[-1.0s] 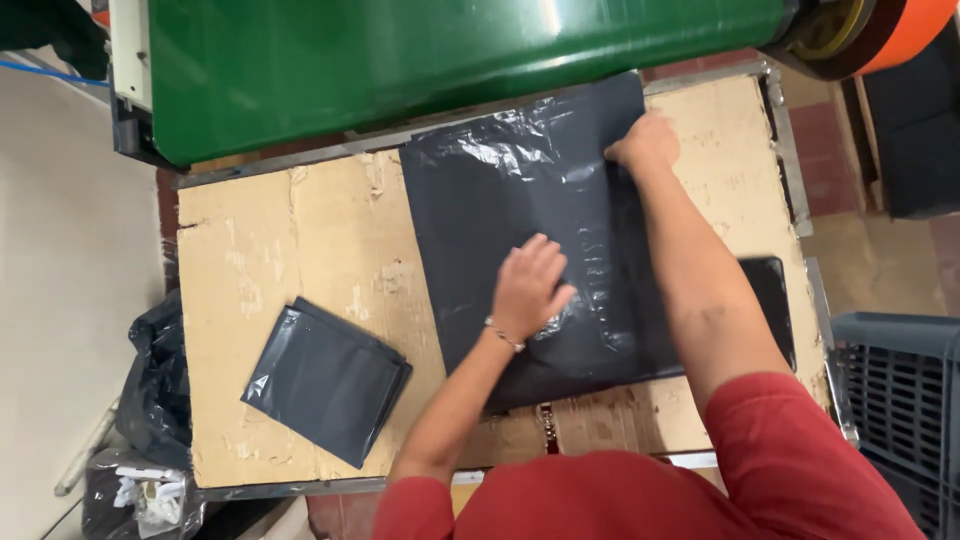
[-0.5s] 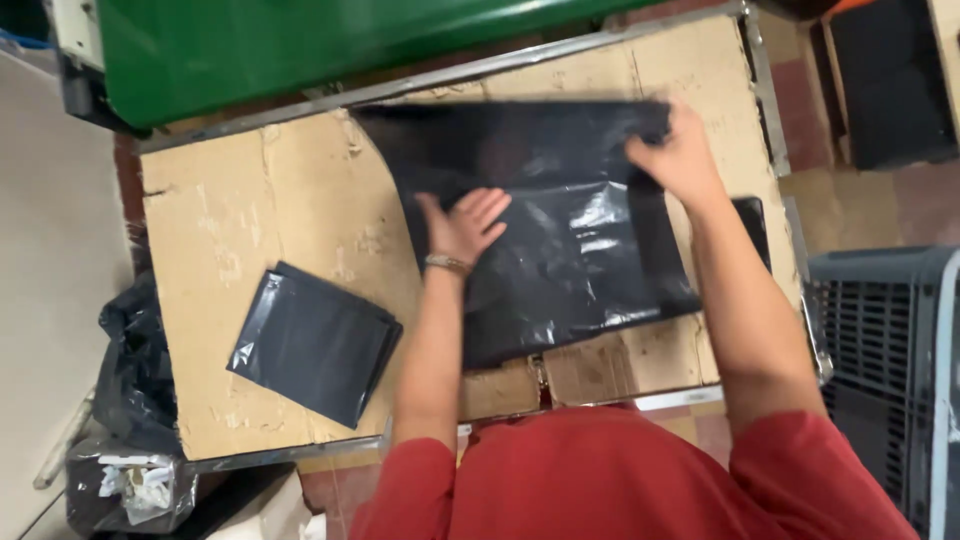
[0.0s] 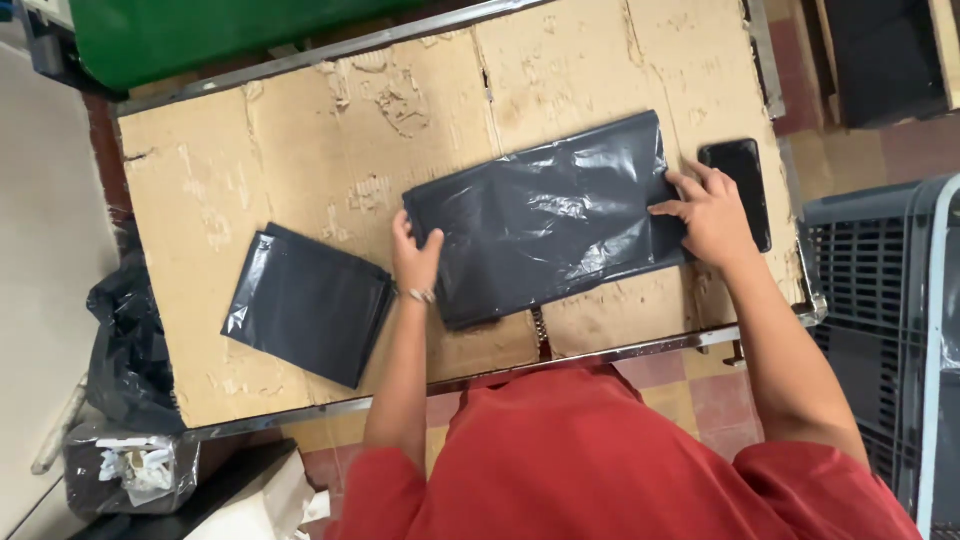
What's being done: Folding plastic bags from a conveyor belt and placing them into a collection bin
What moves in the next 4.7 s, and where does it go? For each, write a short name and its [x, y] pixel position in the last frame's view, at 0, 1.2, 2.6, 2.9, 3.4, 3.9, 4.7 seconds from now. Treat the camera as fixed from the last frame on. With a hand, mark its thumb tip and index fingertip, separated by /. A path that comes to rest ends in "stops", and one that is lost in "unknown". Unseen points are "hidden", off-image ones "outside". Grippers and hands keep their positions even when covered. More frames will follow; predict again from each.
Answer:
black plastic bag: [547, 218] [617, 224] [305, 297] [309, 313] [546, 378] outside outside
stack of folded black plastic bags: [309, 305] [309, 305] [309, 305] [315, 312] [539, 374] outside outside
left hand: [445, 234]/[408, 212] [552, 201]/[536, 197] [285, 271]/[242, 253] [290, 266]/[276, 256] [502, 439]/[487, 417] [633, 370]/[627, 343] [534, 354]/[526, 333]
right hand: [684, 240]/[657, 213] [657, 278]/[633, 274] [333, 393]/[301, 364] [322, 376]/[316, 323] [629, 377]/[612, 343] outside outside

